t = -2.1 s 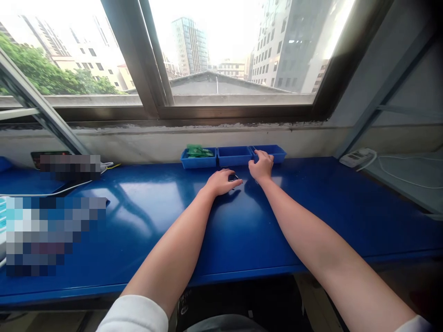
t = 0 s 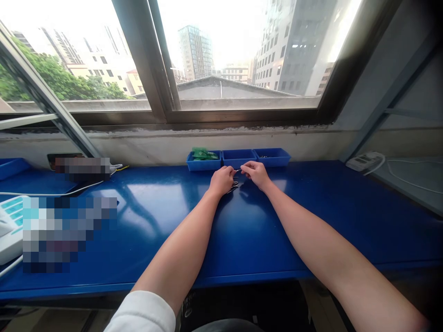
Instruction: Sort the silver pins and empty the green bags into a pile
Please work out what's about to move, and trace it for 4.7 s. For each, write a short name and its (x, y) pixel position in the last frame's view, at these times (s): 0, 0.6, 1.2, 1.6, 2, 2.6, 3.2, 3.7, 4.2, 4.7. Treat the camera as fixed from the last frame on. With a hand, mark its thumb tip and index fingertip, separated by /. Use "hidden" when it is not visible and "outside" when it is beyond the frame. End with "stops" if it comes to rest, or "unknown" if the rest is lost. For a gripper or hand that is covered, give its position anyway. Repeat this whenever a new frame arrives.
silver pin: (238, 171) (250, 156) hidden hidden hidden hidden hidden hidden hidden hidden
left hand: (234, 171)/(235, 175) (232, 170)/(233, 169) (241, 181)/(242, 175) (238, 184)/(242, 172) (238, 183)/(242, 172) (238, 184)/(241, 169) (238, 179)/(240, 170) (234, 171)/(237, 172) (234, 172)/(232, 166) (233, 171)/(234, 169)
right hand: (241, 167)/(242, 169) (256, 159)/(253, 158) (241, 177)/(238, 178) (237, 179)/(235, 182) (238, 179)/(234, 182) (235, 179)/(232, 182) (239, 172)/(239, 174) (239, 170)/(237, 168) (257, 164)/(262, 152) (240, 176)/(236, 173)

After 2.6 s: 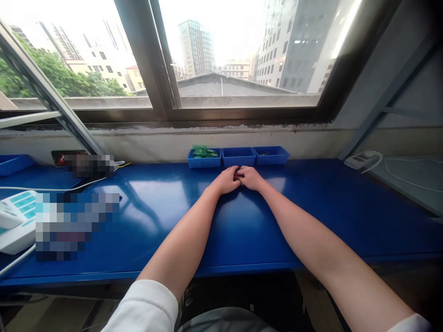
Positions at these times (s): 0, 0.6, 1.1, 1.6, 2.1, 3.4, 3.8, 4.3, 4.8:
left hand: (237, 182)/(240, 167) (237, 176)/(239, 167) (233, 169)/(236, 169) (233, 170)/(231, 164) (233, 169)/(233, 166) (233, 168)/(237, 166) (231, 167)/(232, 161) (230, 171)/(230, 165) (233, 172)/(232, 169)
right hand: (234, 177)/(232, 179) (238, 170)/(238, 172) (238, 168)/(236, 166) (256, 162)/(261, 150) (239, 174)/(235, 170) (240, 165)/(238, 166) (244, 163)/(241, 158) (253, 165)/(260, 151) (251, 168)/(258, 153)

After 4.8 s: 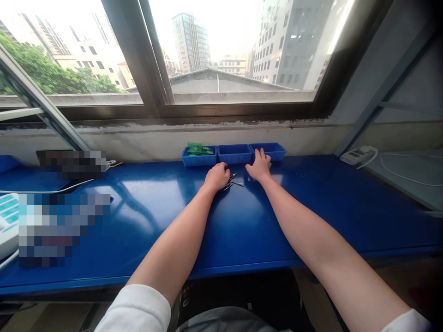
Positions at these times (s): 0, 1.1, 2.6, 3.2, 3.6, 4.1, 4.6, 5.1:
silver pin: hidden (232, 170) (239, 151) hidden hidden hidden hidden hidden
right hand: (247, 165)/(255, 150) (232, 173)/(231, 176) (242, 162)/(242, 151) (248, 164)/(255, 148) (249, 160)/(258, 147) (245, 164)/(243, 162) (236, 172)/(233, 170) (234, 171)/(234, 174)

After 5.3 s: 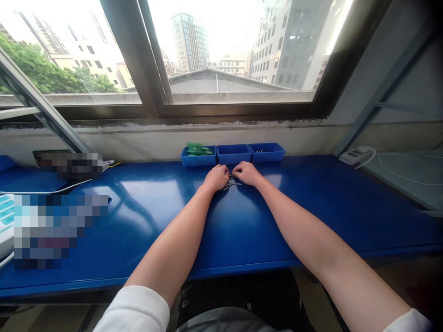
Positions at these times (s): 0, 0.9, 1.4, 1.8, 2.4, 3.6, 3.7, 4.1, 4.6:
silver pin: (232, 172) (231, 166) (244, 149) hidden hidden hidden hidden hidden hidden
left hand: (227, 172)/(228, 175) (227, 166)/(229, 169) (228, 165)/(225, 164) (231, 165)/(228, 170) (227, 166)/(229, 171) (231, 167)/(233, 170) (230, 166)/(231, 170) (229, 164)/(225, 155) (229, 168)/(225, 161)
right hand: (234, 173)/(231, 175) (235, 165)/(234, 164) (247, 159)/(245, 149) (250, 163)/(256, 148) (235, 175)/(232, 175) (235, 164)/(236, 171) (235, 164)/(235, 167) (242, 158)/(240, 156) (248, 164)/(253, 149)

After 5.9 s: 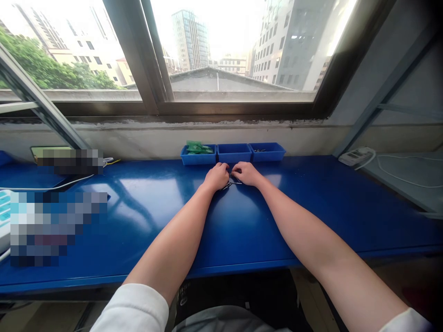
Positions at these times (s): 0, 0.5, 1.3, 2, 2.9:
left hand: (225, 171)/(229, 168) (227, 171)/(231, 171) (229, 172)/(231, 172) (235, 172)/(239, 166) (230, 165)/(229, 166)
right hand: (234, 173)/(232, 176) (233, 172)/(232, 169) (233, 172)/(240, 173) (230, 167)/(235, 171) (233, 162)/(232, 165)

